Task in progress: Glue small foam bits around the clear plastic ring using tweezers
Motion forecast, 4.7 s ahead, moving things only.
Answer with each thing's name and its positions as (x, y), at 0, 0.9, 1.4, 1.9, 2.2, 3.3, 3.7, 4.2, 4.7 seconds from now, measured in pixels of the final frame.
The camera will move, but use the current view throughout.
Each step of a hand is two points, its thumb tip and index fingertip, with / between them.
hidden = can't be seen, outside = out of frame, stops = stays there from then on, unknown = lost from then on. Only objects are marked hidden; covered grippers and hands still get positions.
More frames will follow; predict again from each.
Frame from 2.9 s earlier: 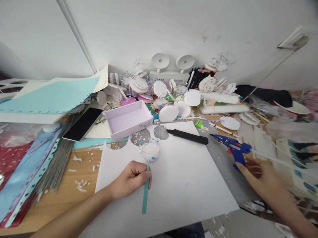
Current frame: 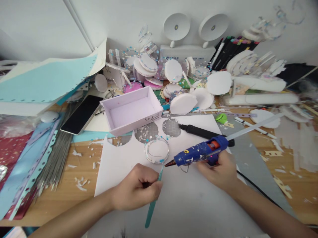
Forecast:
teal tweezers: (155, 198) (154, 197) (155, 198) (158, 202) (160, 201) (213, 172) (208, 168) (207, 174) (206, 175)
blue hot glue gun: (201, 153) (230, 134) (290, 152) (281, 154) stops
clear plastic ring with foam bits: (157, 150) (157, 150) (157, 150) (157, 150) (157, 150) (157, 150) (160, 155) (162, 159) (161, 159)
small white foam bit: (162, 166) (162, 164) hidden hidden hidden (177, 155) (175, 158) (174, 163) (173, 163)
left hand: (159, 184)/(142, 191) (160, 183)/(143, 193) (161, 183)/(146, 198) (162, 182)/(144, 198) (161, 178)/(144, 199) (154, 162)/(158, 145) (159, 166)/(157, 153) (161, 171)/(158, 162) (161, 171)/(158, 162)
right hand: (199, 156)/(205, 161) (219, 140)/(226, 140) (277, 159)/(283, 158) (275, 195)/(269, 184) (165, 192)/(167, 195) (205, 165)/(216, 172) (203, 162)/(210, 168) (198, 168)/(207, 174) (198, 168)/(207, 176)

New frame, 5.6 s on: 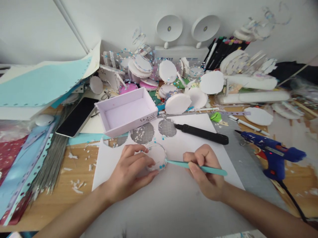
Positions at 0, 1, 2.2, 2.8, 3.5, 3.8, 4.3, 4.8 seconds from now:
teal tweezers: (197, 167) (195, 165) (195, 166) (196, 166) (196, 164) (199, 143) (187, 146) (185, 146)
clear plastic ring with foam bits: (155, 157) (155, 155) (155, 156) (155, 156) (154, 155) (150, 151) stops
left hand: (154, 169)/(154, 166) (153, 168)/(154, 167) (154, 168)/(154, 168) (154, 168)/(155, 168) (153, 167)/(153, 167) (149, 161)/(148, 163) (150, 161)/(152, 159) (150, 162)/(152, 157)
right hand: (192, 162)/(200, 167) (192, 160)/(198, 165) (190, 160)/(198, 165) (190, 160)/(198, 165) (192, 159)/(201, 164) (194, 143)/(197, 141) (183, 145)/(183, 147) (181, 146)/(180, 147)

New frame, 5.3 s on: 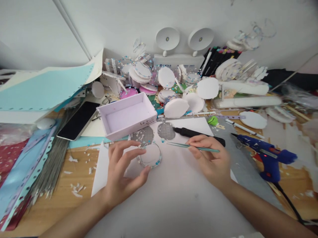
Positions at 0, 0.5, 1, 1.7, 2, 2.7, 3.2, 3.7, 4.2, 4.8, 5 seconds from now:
teal tweezers: (193, 147) (193, 168) (185, 167) (184, 160) (193, 146) (180, 207) (150, 207) (149, 208) (148, 208) (147, 205) (149, 205)
blue hot glue gun: (265, 153) (265, 153) (265, 153) (265, 153) (265, 153) (265, 153) (265, 153) (265, 153) (312, 157) (203, 161) (197, 161)
small white foam bit: hidden (156, 167) (154, 166) (157, 165) (168, 149) (158, 177) (155, 174) (153, 172) (153, 173) (156, 171) (158, 172)
left hand: (146, 160)/(145, 153) (151, 168)/(155, 167) (147, 164)/(153, 168) (147, 164)/(155, 167) (142, 169)/(153, 167) (155, 213)/(168, 199) (151, 185)/(153, 205) (156, 190)/(150, 213) (158, 188)/(149, 211) (158, 186)/(143, 207) (157, 188)/(141, 206)
right hand: (191, 149)/(192, 147) (187, 170)/(186, 169) (184, 168)/(183, 168) (185, 159)/(186, 160) (195, 145)/(196, 147) (189, 201)/(187, 218) (199, 203)/(189, 203) unknown

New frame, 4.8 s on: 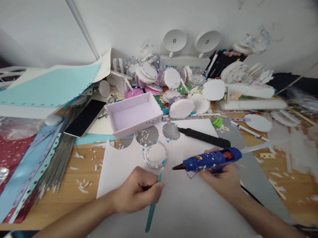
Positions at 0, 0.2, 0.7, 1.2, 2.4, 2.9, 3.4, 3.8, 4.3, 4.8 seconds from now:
teal tweezers: (154, 202) (155, 202) (155, 201) (155, 201) (155, 202) (154, 201) (152, 203) (152, 200) (210, 185) (207, 163)
blue hot glue gun: (210, 161) (203, 160) (202, 161) (202, 160) (209, 153) (293, 158) (280, 158) stops
small white foam bit: (162, 169) (164, 170) (164, 171) (164, 169) (163, 170) hidden hidden hidden (180, 149) (176, 153)
left hand: (164, 183)/(149, 204) (163, 185)/(148, 203) (164, 184)/(149, 202) (164, 185)/(148, 203) (163, 184)/(150, 204) (164, 180)/(155, 204) (159, 175)/(161, 198) (157, 169)/(139, 191) (136, 158)/(142, 165) (150, 151)/(151, 155)
right hand: (201, 164)/(203, 162) (198, 166)/(200, 165) (197, 166)/(200, 168) (198, 166)/(197, 163) (198, 158)/(203, 160) (270, 158)/(274, 161) (245, 201)/(250, 182) (151, 203)/(151, 206) (194, 170)/(215, 189) (198, 156)/(207, 160)

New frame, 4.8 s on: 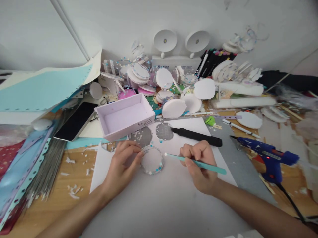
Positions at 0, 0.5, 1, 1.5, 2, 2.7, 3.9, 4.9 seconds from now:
teal tweezers: (196, 163) (188, 166) (187, 165) (187, 166) (186, 165) (197, 149) (184, 176) (184, 169)
left hand: (141, 153)/(143, 158) (141, 154)/(144, 158) (142, 154)/(144, 158) (141, 154)/(143, 159) (141, 154)/(143, 160) (141, 153)/(143, 159) (141, 158)/(150, 151) (153, 169)/(155, 150)
right hand: (188, 157)/(197, 161) (180, 161)/(188, 163) (177, 162)/(186, 164) (177, 163)/(186, 166) (177, 162)/(185, 165) (190, 145)/(195, 147) (169, 176)/(159, 175) (170, 166)/(165, 167)

